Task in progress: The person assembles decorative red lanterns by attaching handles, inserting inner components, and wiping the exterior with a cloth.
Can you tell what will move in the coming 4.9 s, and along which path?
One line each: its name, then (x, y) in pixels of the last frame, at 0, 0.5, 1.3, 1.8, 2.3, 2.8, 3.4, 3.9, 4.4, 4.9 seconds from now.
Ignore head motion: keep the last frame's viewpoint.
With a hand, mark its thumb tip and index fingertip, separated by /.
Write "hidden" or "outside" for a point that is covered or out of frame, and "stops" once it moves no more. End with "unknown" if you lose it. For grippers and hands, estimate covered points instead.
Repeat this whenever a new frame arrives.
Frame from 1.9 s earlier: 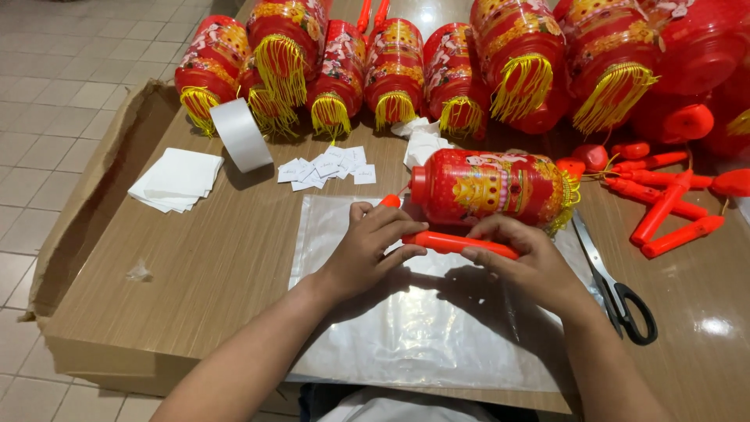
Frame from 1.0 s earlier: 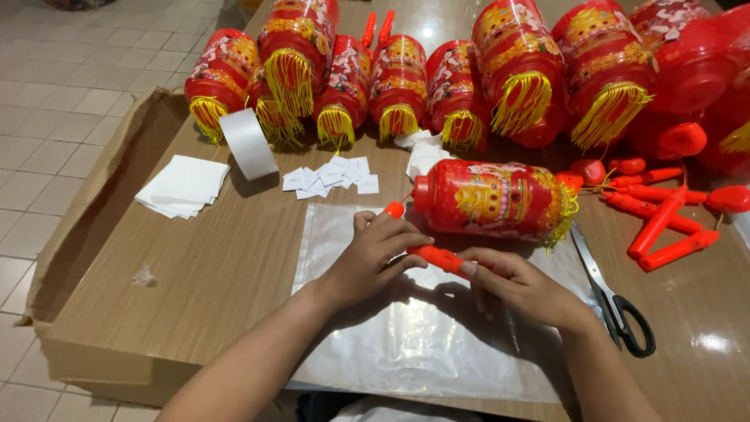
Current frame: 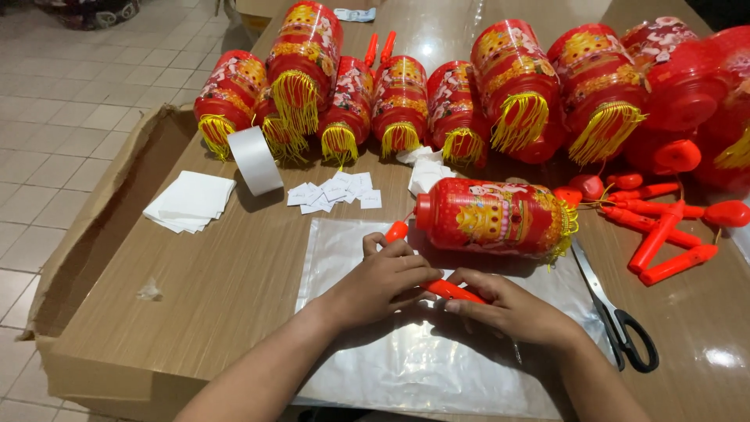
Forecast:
red plastic handle tube: (457, 293) (449, 288) (445, 276) (454, 280) (445, 273) stops
small red handle cap: (428, 285) (423, 279) (423, 262) (428, 270) (425, 258) (423, 258) (418, 263) stops
left hand: (430, 292)/(439, 279) (435, 294)/(436, 275) (431, 277)/(433, 257) (436, 283)/(435, 267) (429, 273)/(432, 258) (429, 270)/(431, 255) (425, 271)/(425, 271) stops
right hand: (446, 305)/(437, 299) (441, 295)/(436, 302) (448, 282)/(431, 283) (446, 279)/(445, 295) (450, 284)/(431, 278) stops

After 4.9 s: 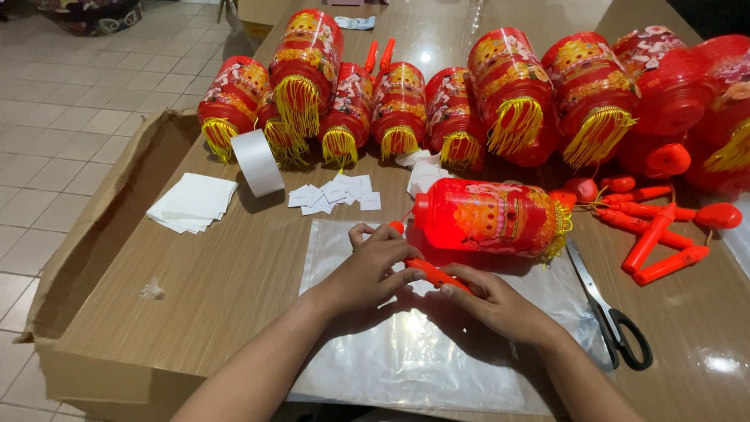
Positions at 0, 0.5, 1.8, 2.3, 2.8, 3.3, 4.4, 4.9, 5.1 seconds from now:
small red handle cap: (414, 264) (416, 268) (414, 281) (409, 274) (405, 268) (412, 265) (410, 268) (412, 265) (418, 268)
left hand: (423, 272)/(423, 271) (428, 283)/(432, 264) (429, 297)/(429, 282) (421, 282)/(413, 285) (418, 270)/(399, 285) (416, 273)/(415, 270) (420, 272)/(406, 275) (419, 267)/(409, 273) (422, 276)/(425, 265)
right hand: (442, 289)/(424, 278) (443, 289)/(424, 276) (436, 297)/(434, 304) (432, 298)/(419, 279) (435, 290)/(425, 262) (439, 289)/(431, 264) stops

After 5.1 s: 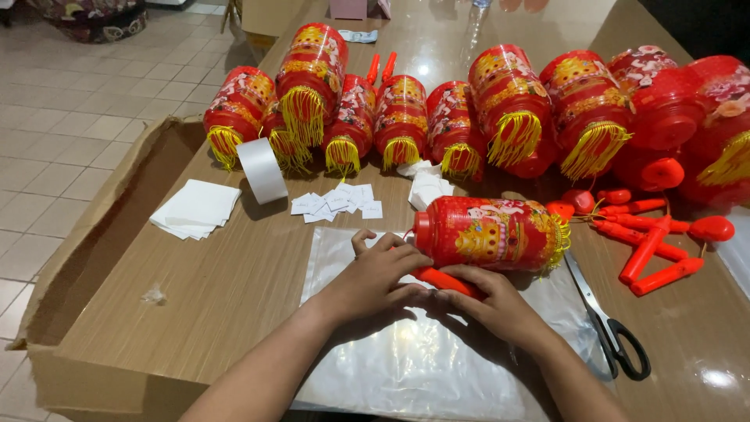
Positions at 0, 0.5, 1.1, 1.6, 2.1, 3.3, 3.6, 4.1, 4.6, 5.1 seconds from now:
red plastic handle tube: (451, 284) (453, 284) (446, 281) (450, 280) (464, 269) (471, 248) (467, 253) (465, 262) (461, 260) (459, 265)
small red handle cap: (421, 274) (419, 275) (410, 267) (408, 266) (420, 294) (407, 331) stops
blue and white battery: hidden hidden hidden hidden (433, 253) (369, 210) (345, 209) (352, 208) stops
left hand: (424, 282)/(427, 271) (426, 291)/(431, 267) (420, 275)/(419, 271) (419, 271)/(414, 275) (428, 300)/(422, 276) (381, 217)/(371, 208) (356, 207)/(347, 202) (358, 215)/(355, 203) (399, 228)/(390, 210) (439, 283)/(435, 270)
right hand: (441, 296)/(434, 274) (441, 296)/(434, 273) (437, 291)/(428, 266) (446, 290)/(439, 272) (458, 280)/(456, 253) (465, 265)/(475, 239) (459, 271)/(468, 245) (459, 276)/(466, 248) (461, 277)/(461, 251) (463, 278)/(450, 261)

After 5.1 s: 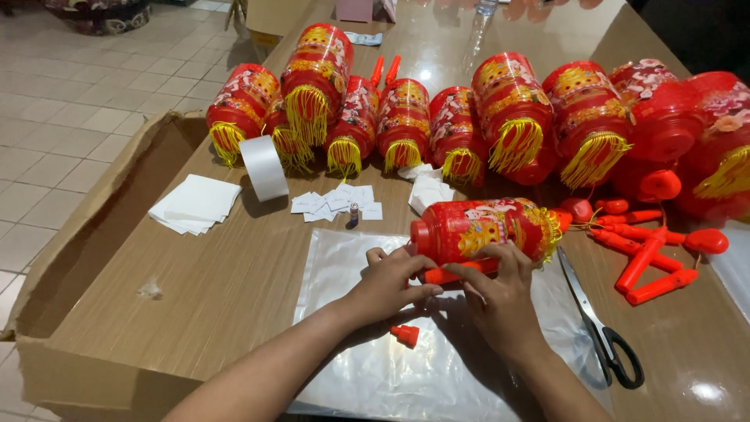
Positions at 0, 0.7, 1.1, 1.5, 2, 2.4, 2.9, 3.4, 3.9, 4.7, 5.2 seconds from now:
red plastic handle tube: (461, 271) (484, 256) (500, 247) (492, 254) (473, 264) (475, 263) (469, 264) (464, 271) (457, 274) (455, 278) (455, 290)
small red handle cap: (405, 335) (405, 335) (405, 335) (405, 335) (405, 335) (405, 335) (409, 332) (412, 269) stops
blue and white battery: hidden (425, 253) (337, 176) (334, 201) (344, 211) stops
left hand: (441, 288)/(437, 275) (423, 266)/(424, 253) (339, 186)/(336, 179) (341, 203)/(336, 201) (355, 215)/(346, 210) (361, 206)/(357, 199) (407, 344)/(411, 328) (416, 288)/(417, 272) (422, 283)/(423, 267) stops
right hand: (464, 283)/(452, 266) (478, 274)/(473, 251) (494, 263)/(502, 230) (486, 265)/(493, 234) (469, 281)/(472, 249) (471, 278)/(472, 248) (463, 278)/(467, 245) (461, 285)/(457, 258) (461, 292)/(452, 266) (460, 293)/(449, 269) (454, 298)/(439, 274)

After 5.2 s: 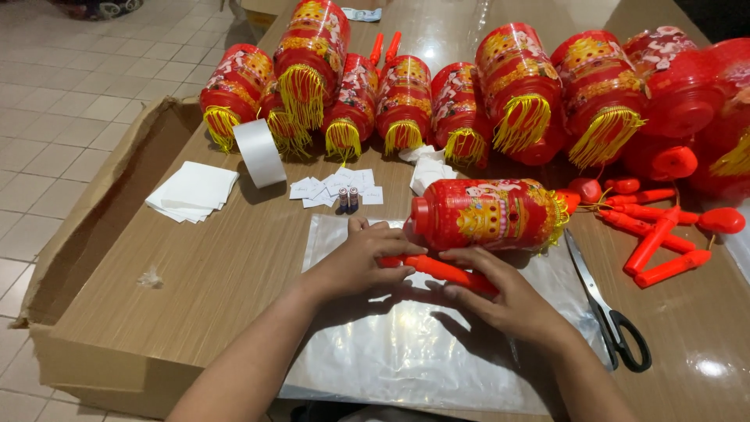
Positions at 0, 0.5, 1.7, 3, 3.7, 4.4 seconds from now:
red plastic handle tube: (455, 275) (456, 270) (460, 262) (454, 270) (466, 273) (446, 306)
small red handle cap: (410, 260) (409, 257) (407, 253) (411, 258) (411, 259) (403, 303)
left hand: (417, 273)/(423, 255) (415, 270)/(419, 252) (410, 264)/(416, 245) (415, 268)/(420, 251) (418, 271)/(417, 258) (416, 289)/(412, 277)
right hand: (453, 284)/(438, 260) (457, 278)/(446, 261) (462, 281)/(469, 258) (469, 264)/(465, 281) (461, 280)/(457, 262) (446, 318)/(448, 312)

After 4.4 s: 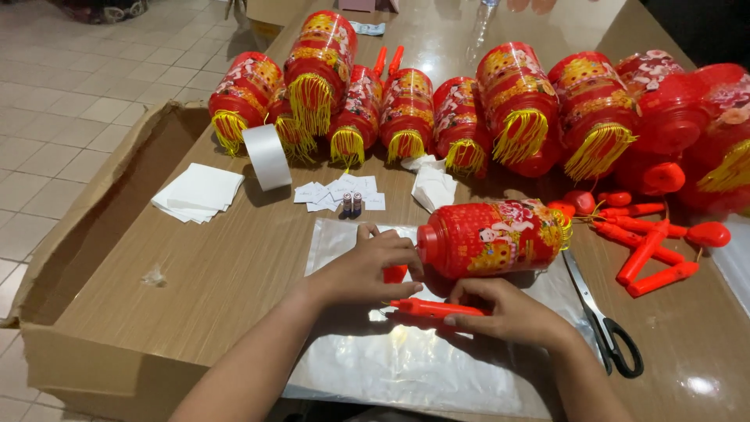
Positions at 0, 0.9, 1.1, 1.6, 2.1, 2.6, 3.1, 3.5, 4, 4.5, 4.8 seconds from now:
red plastic handle tube: (446, 311) (447, 322) (447, 322) (447, 322) (447, 322) (447, 322) (447, 322) (441, 319) (468, 285) (461, 279) (459, 273)
white tissue cloth: (434, 188) (424, 188) (423, 187) (428, 158) (422, 265) (427, 288) (425, 293) (436, 253) (454, 286) (449, 284) (448, 274)
left hand: (420, 291)/(416, 279) (395, 235)/(399, 235) (397, 239)/(400, 240) (390, 233)/(397, 228) (403, 262)/(388, 191) (421, 269)/(427, 256) (431, 282)/(437, 249) (413, 266)/(417, 253) (456, 312)/(450, 303) (452, 296)/(441, 290) (442, 287)/(431, 287)
right hand: (448, 320)/(449, 315) (408, 185)/(421, 171) (412, 199)/(428, 183) (439, 158)/(436, 150) (467, 240)/(462, 234) (487, 242)/(461, 231) (447, 283)/(444, 262) (457, 337)/(462, 317) (465, 303)/(463, 285) (464, 296)/(464, 270) (463, 286)/(456, 270)

